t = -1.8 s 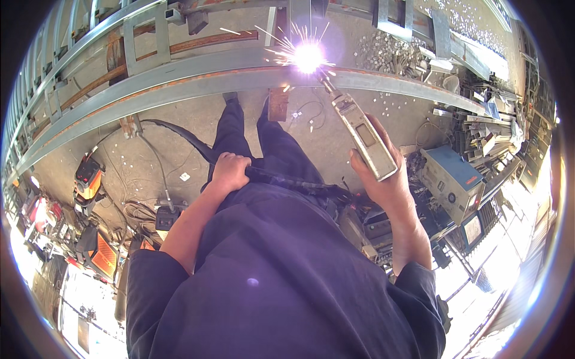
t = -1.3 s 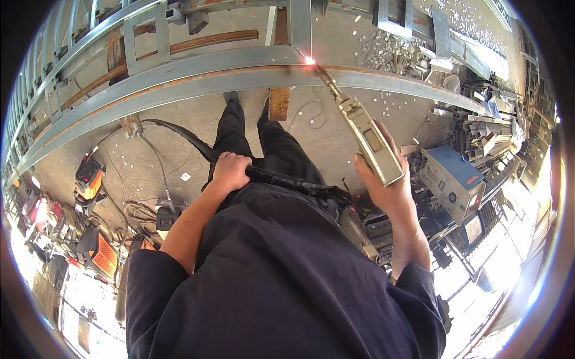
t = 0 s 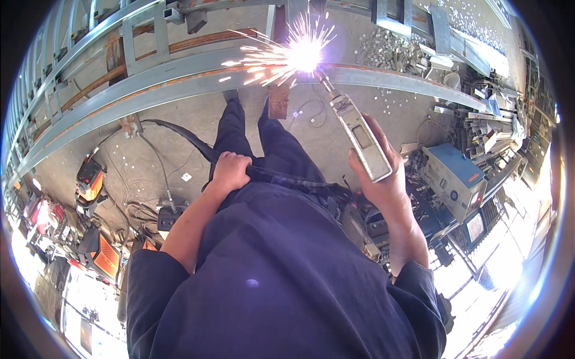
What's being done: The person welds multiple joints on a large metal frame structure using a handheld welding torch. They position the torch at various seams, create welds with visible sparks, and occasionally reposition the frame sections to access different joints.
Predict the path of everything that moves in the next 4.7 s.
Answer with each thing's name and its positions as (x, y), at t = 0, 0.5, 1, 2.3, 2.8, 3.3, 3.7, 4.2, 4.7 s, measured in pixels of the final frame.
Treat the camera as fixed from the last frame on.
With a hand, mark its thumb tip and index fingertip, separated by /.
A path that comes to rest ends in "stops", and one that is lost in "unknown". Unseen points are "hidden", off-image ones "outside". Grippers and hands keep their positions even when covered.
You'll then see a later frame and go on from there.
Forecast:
handheld welding torch: (359, 136) (363, 136) (364, 135) (367, 135) (367, 134) (382, 136) (419, 79) (403, 31) (289, 30)
black wrapped torch cable: (283, 180) (284, 180) (283, 180) (283, 181) (283, 181) (284, 178) (276, 157) (259, 140) (199, 92)
left hand: (244, 175)/(247, 168) (244, 176)/(247, 168) (244, 175)/(247, 168) (244, 175)/(247, 168) (244, 174)/(247, 168) (243, 174)/(245, 166) (227, 159)/(232, 149) (228, 115)/(227, 103) (231, 30)/outside
right hand: (354, 155)/(364, 114) (357, 155)/(367, 115) (355, 155)/(368, 113) (360, 154)/(368, 117) (359, 154)/(368, 115) (369, 158)/(383, 119) (409, 102)/(403, 79) (397, 40)/(384, 34) (260, 52)/(306, 15)

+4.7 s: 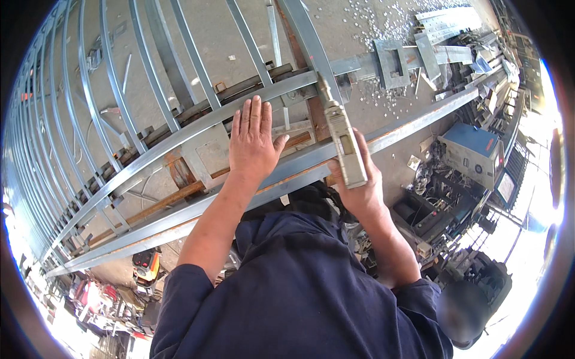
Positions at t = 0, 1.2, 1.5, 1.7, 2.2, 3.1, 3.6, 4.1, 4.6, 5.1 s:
handheld welding torch: (345, 144) (323, 138) (321, 138) (321, 140) (323, 144) (373, 155) (511, 119) (300, 54) (287, 54) (280, 55)
black wrapped torch cable: (301, 205) hidden hidden hidden hidden (323, 212) (371, 195) (356, 132) (329, 107) (323, 103)
right hand: (330, 164)/(353, 128) (312, 158)/(337, 126) (309, 157)/(335, 127) (309, 158)/(336, 128) (310, 161)/(337, 131) (352, 174)/(372, 145) (544, 112)/(512, 80) (299, 71)/(304, 67) (297, 58)/(294, 62) (286, 59)/(287, 64)

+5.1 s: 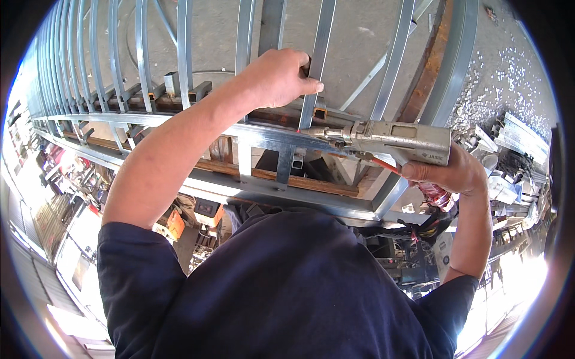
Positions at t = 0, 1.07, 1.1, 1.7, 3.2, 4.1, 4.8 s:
handheld welding torch: (402, 141) (404, 142) (404, 142) (408, 144) (492, 185) (452, 148) (452, 145)
black wrapped torch cable: (391, 232) (394, 230) (394, 230) (397, 231) (413, 265) (416, 249) (417, 247)
left hand: (320, 88)/(303, 76) (319, 86)/(291, 80) (319, 86)/(291, 80) (318, 86)/(292, 77) (370, 76)/(351, 57) (375, 83)/(355, 61) (372, 81)/(352, 57)
right hand: (405, 172)/(396, 142) (405, 175)/(394, 141) (406, 175)/(394, 142) (407, 177)/(402, 143) (486, 216)/(481, 193) (448, 172)/(444, 164) (448, 171)/(444, 161)

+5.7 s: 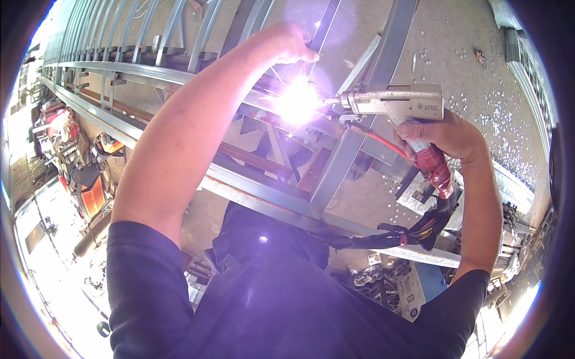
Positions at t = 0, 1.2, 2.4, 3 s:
handheld welding torch: (400, 105) (396, 104) (398, 106) (418, 117)
right hand: (398, 134)/(393, 125) (394, 135)/(385, 119) (393, 136)/(387, 125) (417, 151)/(405, 133)

